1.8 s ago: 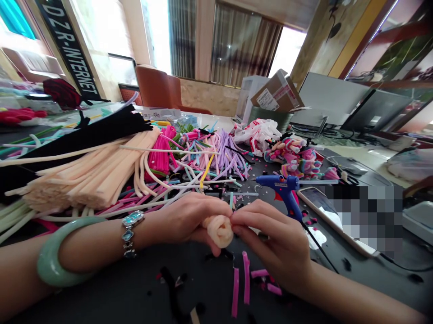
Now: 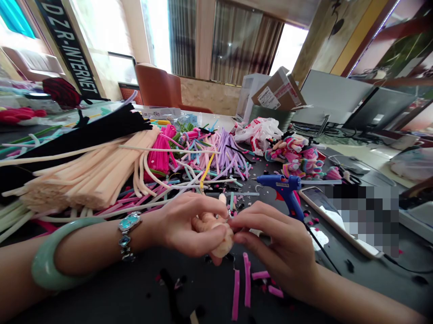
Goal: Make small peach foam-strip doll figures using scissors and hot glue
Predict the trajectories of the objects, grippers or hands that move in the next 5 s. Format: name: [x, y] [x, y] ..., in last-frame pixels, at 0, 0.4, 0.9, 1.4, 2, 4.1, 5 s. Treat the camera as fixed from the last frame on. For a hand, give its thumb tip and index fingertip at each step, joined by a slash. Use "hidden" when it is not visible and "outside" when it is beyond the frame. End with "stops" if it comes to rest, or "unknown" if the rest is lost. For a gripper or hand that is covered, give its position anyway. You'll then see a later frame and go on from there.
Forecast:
peach pipe-cleaner doll figure: [219, 235] [218, 233] [216, 232] [218, 231] [218, 227] [226, 216] [232, 229]
left hand: [224, 222]/[235, 217] [221, 225]/[227, 223] [222, 230]/[226, 222] [223, 225]/[225, 217] [220, 220]/[226, 215] [228, 227]/[234, 203] [224, 234]/[243, 241]
right hand: [237, 236]/[230, 229] [236, 236]/[226, 233] [236, 236]/[230, 242] [239, 232]/[229, 236] [242, 230]/[229, 233] unknown

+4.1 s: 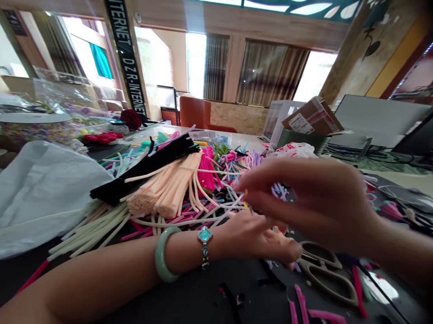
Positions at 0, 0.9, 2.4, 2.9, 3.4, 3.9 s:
peach pipe-cleaner doll figure: [279, 241] [283, 256] hidden [277, 252] [278, 249] [283, 241]
long peach pipe cleaner: hidden hidden [146, 216] [179, 111] [325, 208] outside
left hand: [282, 252]/[284, 230] [276, 259]/[296, 270] unknown
right hand: [251, 190]/[244, 194] [195, 163]/[192, 168] [154, 205]/[152, 212] [163, 87]/[165, 97] unknown

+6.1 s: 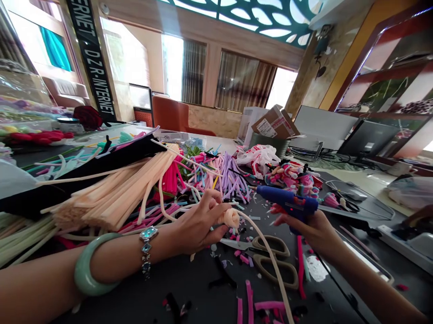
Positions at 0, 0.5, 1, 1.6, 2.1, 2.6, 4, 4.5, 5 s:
peach pipe-cleaner doll figure: [231, 218] [229, 214] [231, 221] [232, 224] [232, 224] [232, 226] [233, 225] stops
blue hot glue gun: [292, 202] [302, 237] [300, 248] [300, 253] [297, 252] [296, 250] hidden hidden hidden
left hand: [224, 225]/[231, 211] [222, 220]/[224, 216] [224, 225]/[226, 216] [227, 228]/[227, 218] [227, 229]/[227, 218] [227, 230]/[227, 220] [229, 233]/[227, 225] stops
right hand: [281, 213]/[275, 212] [281, 246]/[279, 242] [288, 251]/[278, 240] [291, 252]/[279, 247] [296, 249]/[280, 245] [303, 249]/[280, 245] unknown

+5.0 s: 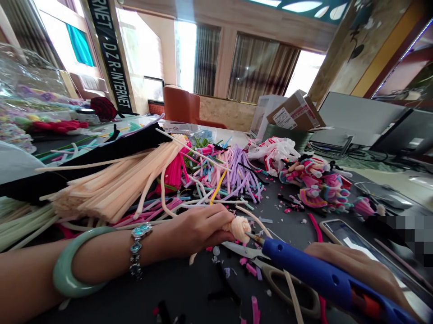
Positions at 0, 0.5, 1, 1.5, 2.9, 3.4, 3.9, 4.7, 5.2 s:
peach pipe-cleaner doll figure: [239, 228] [239, 226] [240, 226] [239, 227] [236, 232] [237, 232] [237, 234] [238, 238] [239, 243]
blue hot glue gun: hidden [331, 283] [332, 284] [333, 284] [343, 273] [343, 273] [344, 273] [348, 271] [350, 276]
left hand: [234, 238]/[230, 229] [233, 236]/[231, 228] [233, 236]/[233, 228] [231, 235]/[232, 229] [233, 233]/[235, 243] [231, 234]/[234, 245] [231, 237]/[238, 249] [232, 241]/[235, 251] [232, 244]/[236, 247]

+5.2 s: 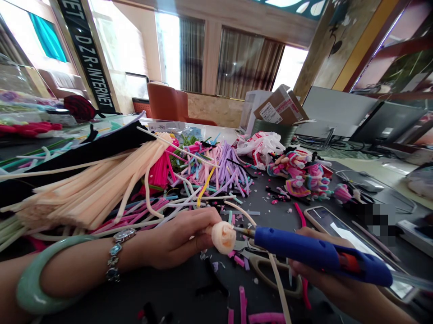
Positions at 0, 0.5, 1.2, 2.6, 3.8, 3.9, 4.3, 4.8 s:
peach pipe-cleaner doll figure: [223, 237] [224, 239] [223, 227] [214, 211] [196, 217] [195, 219] [201, 232] [203, 233]
long peach pipe cleaner: [275, 271] [275, 271] [275, 271] [275, 271] [303, 306] [301, 306] [282, 315] [305, 309]
blue hot glue gun: [321, 257] [322, 264] [317, 226] [287, 206] stops
left hand: [215, 239]/[221, 242] [215, 243]/[222, 241] [216, 235]/[215, 232] [206, 220]/[221, 199] [188, 207]/[214, 212] [189, 213]/[214, 217] [197, 251]/[220, 233] [206, 268]/[218, 237]
right hand: [287, 260]/[292, 262] [288, 267]/[294, 268] [291, 235]/[287, 232] [296, 233]/[309, 220] [256, 213]/[253, 223] [255, 212]/[251, 221] [252, 223]/[244, 209] [265, 217]/[253, 217]

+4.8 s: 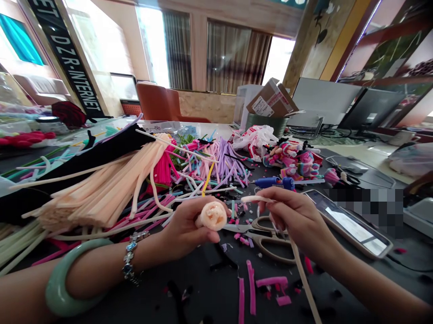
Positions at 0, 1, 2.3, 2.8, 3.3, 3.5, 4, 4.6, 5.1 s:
peach pipe-cleaner doll figure: [213, 216] [214, 206] [216, 200] [222, 201] [230, 218] [233, 221] stops
long peach pipe cleaner: [296, 252] [307, 268] [281, 261] [264, 255] [266, 234] [265, 235] [256, 241] [246, 242] [243, 237]
left hand: [220, 240]/[225, 219] [231, 219]/[227, 203] [211, 215]/[223, 191] [218, 207]/[220, 191] [225, 225]/[233, 202] [225, 226]/[235, 208] [225, 225]/[233, 207] [224, 224]/[233, 206] [224, 227]/[238, 210]
right hand: [264, 200]/[254, 201] [245, 214]/[251, 227] [249, 282]/[263, 282] [257, 250]/[274, 272] [263, 236]/[275, 259] [264, 236]/[277, 265] [256, 244]/[269, 274] [249, 251]/[252, 264] [251, 246]/[246, 253]

